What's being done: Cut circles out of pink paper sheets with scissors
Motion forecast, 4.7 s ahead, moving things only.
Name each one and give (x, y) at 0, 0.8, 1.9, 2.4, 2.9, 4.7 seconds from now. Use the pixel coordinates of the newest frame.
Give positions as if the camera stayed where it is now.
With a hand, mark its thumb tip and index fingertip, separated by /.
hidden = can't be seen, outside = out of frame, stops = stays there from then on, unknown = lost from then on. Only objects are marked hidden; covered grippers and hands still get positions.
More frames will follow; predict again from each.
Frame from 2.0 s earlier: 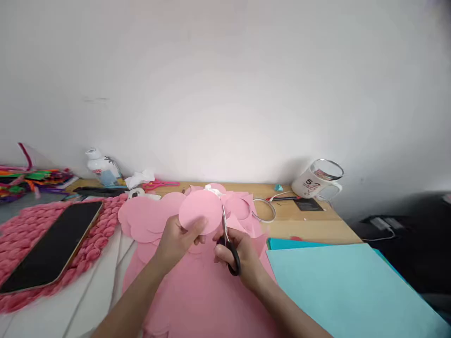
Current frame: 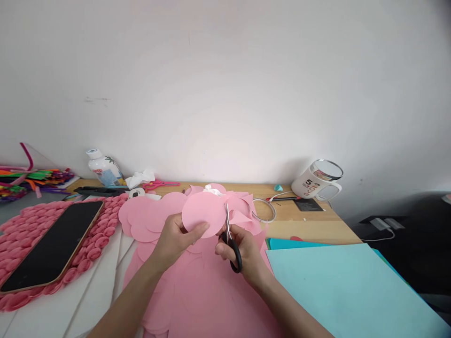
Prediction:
black-handled scissors: (230, 242) (249, 236) (259, 214) (243, 223) (233, 228) (350, 329)
pink paper circle: (204, 214) (180, 197) (171, 210) stops
pink paper offcut: (246, 223) (229, 217) (262, 260) hidden hidden hidden
pink paper offcut: (239, 204) (239, 204) (239, 204) (239, 204) (231, 214) hidden
left hand: (207, 224)/(188, 236) (186, 204)/(182, 217) unknown
right hand: (212, 248)/(220, 243) (232, 233)/(235, 231) (240, 226)/(249, 221) unknown

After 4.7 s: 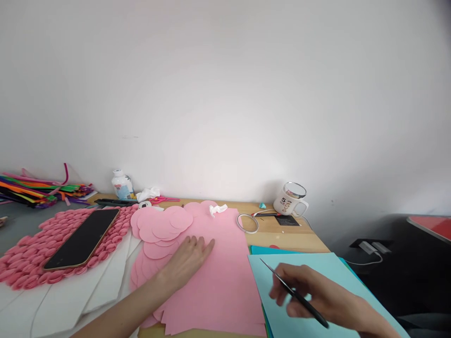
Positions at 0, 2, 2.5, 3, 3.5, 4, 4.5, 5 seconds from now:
black-handled scissors: (292, 292) (201, 205) (200, 200) (185, 183) (201, 206) (196, 210) (190, 218) (185, 221)
pink paper circle: (204, 208) (204, 208) (192, 211) (171, 193) (171, 217) stops
left hand: (190, 258)/(209, 245) (197, 235)/(190, 223) (194, 233)/(188, 219) (193, 231)/(197, 236) (167, 228)/(175, 215) (168, 231)/(176, 215) (169, 230)/(175, 214) (172, 230)/(170, 211)
right hand: (281, 303)/(273, 294) (198, 205)/(199, 202) (195, 203)/(196, 201) (177, 192)/(179, 184) (194, 208)/(195, 208) (191, 212)/(193, 211) (183, 221)/(184, 219) (181, 221)/(182, 219)

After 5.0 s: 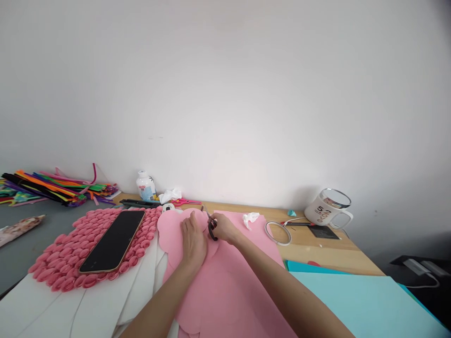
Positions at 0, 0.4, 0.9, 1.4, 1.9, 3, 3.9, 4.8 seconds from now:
black-handled scissors: (211, 224) (231, 191) (232, 212) (266, 229) (288, 230) (322, 297) (339, 326) (281, 260)
pink paper circle: (209, 241) (216, 199) (168, 254) stops
pink paper sheet with traced circles: (231, 282) (231, 282) (231, 282) (231, 282) (231, 282) (231, 282) (255, 269) (249, 270)
crumpled white tissue: (250, 219) (250, 219) (250, 219) (281, 217) (285, 223) stops
left hand: (197, 233)/(194, 213) (203, 235)/(217, 232) (222, 242)/(229, 238) (217, 243)/(226, 237) (213, 241)/(225, 237) (211, 240)/(225, 236) (211, 240)/(224, 238) (226, 234)/(225, 221)
right hand: (206, 224)/(207, 221) (219, 196)/(224, 189) (228, 210)/(230, 206) (273, 233)/(262, 225) (275, 228)/(278, 228) (309, 297)/(309, 297) (328, 305)/(323, 312) (269, 259)/(274, 251)

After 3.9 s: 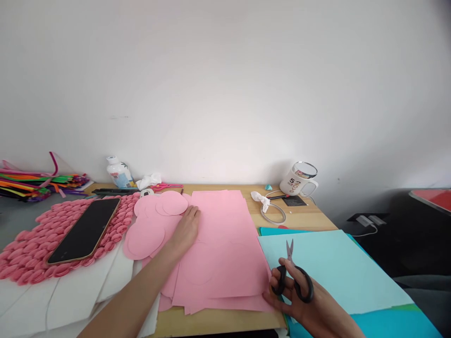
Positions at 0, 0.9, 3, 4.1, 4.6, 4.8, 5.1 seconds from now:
black-handled scissors: (291, 273) (251, 230) (229, 219) (234, 217) (234, 219) (234, 217) (234, 215)
pink paper sheet with traced circles: (221, 240) (222, 242) hidden (194, 173) (198, 172) (201, 170) (205, 173)
left hand: (190, 221)/(203, 218) (204, 214)/(203, 202) unknown
right hand: (285, 259)/(281, 265) (240, 230)/(245, 223) (218, 225)/(217, 220) (219, 218)/(226, 216) (218, 217)/(224, 216) (219, 217)/(223, 211) (220, 214)/(221, 210)

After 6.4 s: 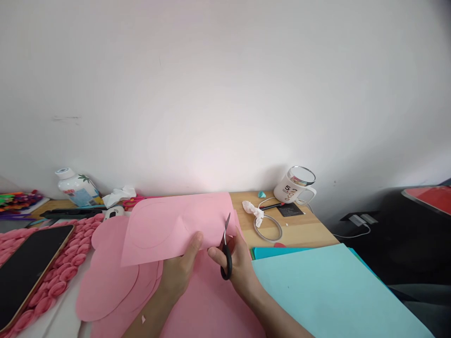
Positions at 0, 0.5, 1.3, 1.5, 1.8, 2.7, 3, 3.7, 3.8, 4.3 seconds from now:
pink paper sheet with traced circles: (180, 223) (179, 223) (176, 223) (175, 223) (171, 226) (174, 222) (174, 224) (171, 221) stops
left hand: (201, 236)/(193, 220) (200, 236)/(194, 221) (200, 236)/(196, 230) (200, 236)/(194, 232) (206, 236)/(206, 245) (205, 238)/(205, 235) (206, 238)/(208, 243) (202, 237)/(203, 236) (200, 236)/(201, 233) (205, 234)/(206, 243)
right hand: (206, 249)/(219, 236) (208, 246)/(220, 238) (210, 242)/(218, 240) (209, 242)/(218, 242) (206, 245)/(217, 243) (208, 247)/(217, 238) (208, 248)/(220, 244) (206, 248)/(221, 244) (207, 247)/(220, 245) (206, 250)/(219, 249)

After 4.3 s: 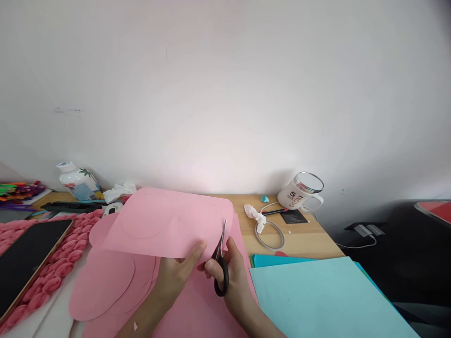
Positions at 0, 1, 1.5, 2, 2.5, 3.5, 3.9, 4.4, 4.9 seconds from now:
left hand: (204, 240)/(205, 250) (201, 243)/(202, 241) (201, 241)/(203, 244) (200, 239)/(195, 218) (200, 240)/(198, 221) (199, 237)/(201, 233) (201, 237)/(196, 220) stops
right hand: (204, 258)/(218, 256) (204, 259)/(217, 247) (203, 259)/(215, 245) (202, 261)/(216, 238) (204, 259)/(215, 240) (201, 258)/(213, 241) (203, 256)/(215, 232) stops

